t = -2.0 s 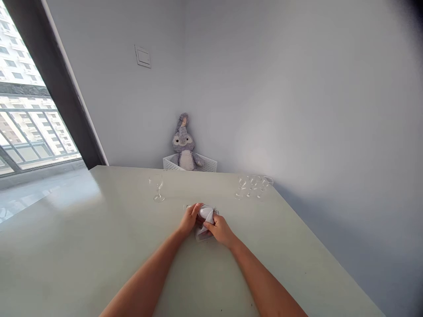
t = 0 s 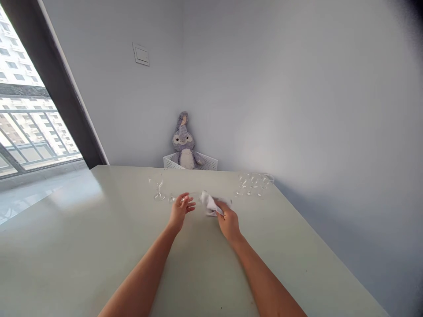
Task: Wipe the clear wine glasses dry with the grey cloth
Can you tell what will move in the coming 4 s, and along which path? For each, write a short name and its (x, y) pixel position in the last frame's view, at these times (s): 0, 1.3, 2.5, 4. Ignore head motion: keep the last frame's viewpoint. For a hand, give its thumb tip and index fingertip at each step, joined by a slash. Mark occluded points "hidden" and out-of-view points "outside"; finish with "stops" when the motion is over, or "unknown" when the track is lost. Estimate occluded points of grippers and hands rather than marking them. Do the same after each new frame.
grey cloth: (211, 204) (218, 205) (193, 238) (193, 238)
clear wine glass: (184, 201) (211, 212) (219, 210) (243, 194)
left hand: (188, 196)/(189, 195) (208, 215)/(210, 214) (206, 213)/(209, 212) (152, 195)/(154, 195)
right hand: (219, 211)/(213, 201) (223, 205)/(224, 197) (207, 216)/(206, 206) (212, 218)/(207, 216)

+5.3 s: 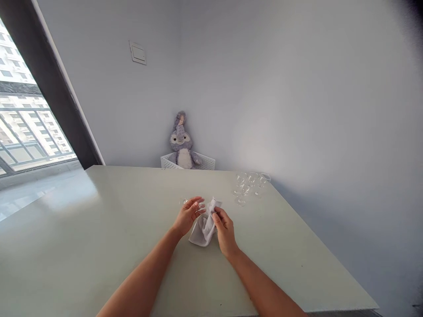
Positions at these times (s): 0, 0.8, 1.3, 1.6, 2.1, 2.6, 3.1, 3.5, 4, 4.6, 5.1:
grey cloth: (204, 226) (202, 229) (210, 231) (213, 228) (216, 232) (214, 216) (212, 205) (226, 213) (213, 230) (206, 223) (198, 212)
clear wine glass: (196, 207) (202, 213) (207, 215) (211, 211) (211, 212) (206, 213) (206, 211) (217, 215) (212, 203) (198, 205) (188, 203)
left hand: (196, 202)/(200, 199) (203, 207)/(208, 208) (203, 218)/(204, 215) (206, 217)/(208, 208) (207, 217)/(209, 212) (203, 220)/(199, 230) (202, 216)/(201, 223) (211, 221)/(215, 207) (209, 211)/(211, 202) (203, 206)/(199, 201) (189, 199)/(197, 199)
right hand: (215, 214)/(211, 209) (205, 226)/(203, 220) (216, 225)/(212, 217) (220, 217)/(215, 214) (221, 219)/(216, 215) (221, 218)/(211, 216) (207, 224)/(201, 215) (238, 199)/(229, 199) (215, 212)/(210, 211) (206, 221)/(203, 208) (202, 228)/(192, 215)

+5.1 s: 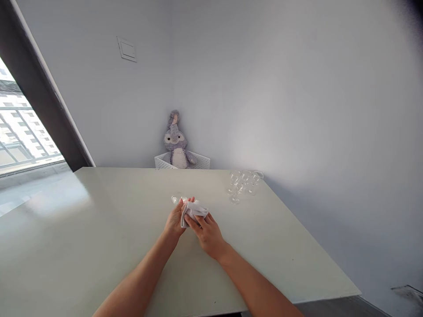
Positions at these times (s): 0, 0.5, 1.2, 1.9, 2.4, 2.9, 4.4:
grey cloth: (192, 212) (192, 235) (200, 237) (200, 237) (200, 237) (197, 233) (197, 195)
clear wine glass: (181, 203) (178, 199) (262, 198) (253, 187) (250, 189) stops
left hand: (183, 200)/(191, 199) (183, 199)/(175, 187) (202, 213)/(204, 209) (201, 214)/(204, 214) (201, 214)/(203, 214) (196, 206)/(199, 207) (207, 201)/(207, 193)
right hand: (196, 229)/(186, 216) (200, 224)/(198, 215) (251, 203)/(248, 203) (248, 194)/(247, 197) (251, 200)/(252, 199) (199, 249)/(196, 246) (253, 253)/(246, 255)

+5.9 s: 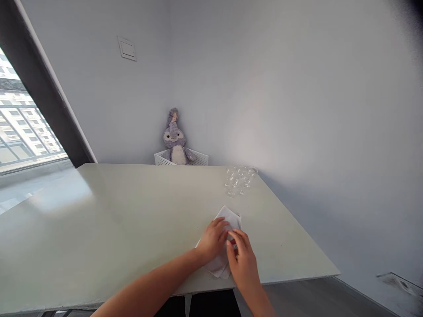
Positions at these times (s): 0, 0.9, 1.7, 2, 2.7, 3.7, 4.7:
grey cloth: (221, 240) (260, 217) (210, 243) stops
clear wine glass: (232, 184) (232, 184) (231, 184) (228, 185) (194, 188) (135, 199) (135, 199)
clear wine glass: (229, 177) (229, 177) (229, 177) (229, 177) (230, 177) (161, 189) (140, 187)
left hand: (227, 231)/(231, 225) (190, 199)/(194, 199) (205, 214)/(209, 211) (204, 210)/(207, 209) (198, 198)/(193, 191) unknown
right hand: (231, 243)/(228, 234) (259, 212)/(263, 212) (231, 193)/(233, 189) (225, 193)/(225, 192) (225, 184)/(229, 179) (185, 201)/(182, 192) (222, 201)/(220, 199)

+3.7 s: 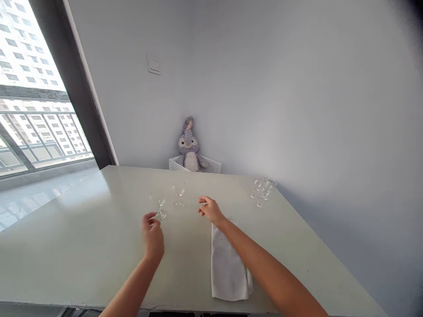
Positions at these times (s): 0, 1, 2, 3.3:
clear wine glass: (262, 195) (262, 195) (218, 197) (179, 188)
clear wine glass: (179, 194) (159, 190) stops
clear wine glass: (256, 188) (256, 188) (256, 188) (223, 193)
right hand: (202, 208)/(198, 198) (240, 212)/(237, 209) (214, 202)/(213, 201) (217, 198)/(217, 197)

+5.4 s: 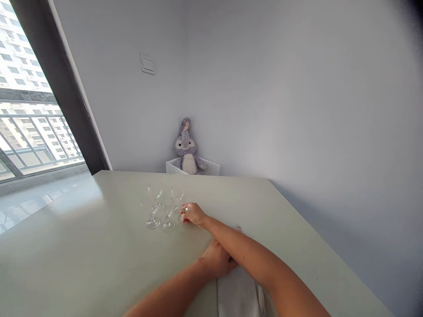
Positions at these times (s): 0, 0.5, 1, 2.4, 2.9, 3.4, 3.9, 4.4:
clear wine glass: (167, 217) (167, 217) (167, 217) (167, 217) (163, 216) (164, 213) (163, 213) (190, 211)
clear wine glass: (182, 209) (179, 205) (177, 205) (174, 206) stops
right hand: (183, 218)/(181, 210) (179, 213)/(176, 205) (190, 214)/(186, 206) (229, 229)/(222, 229) stops

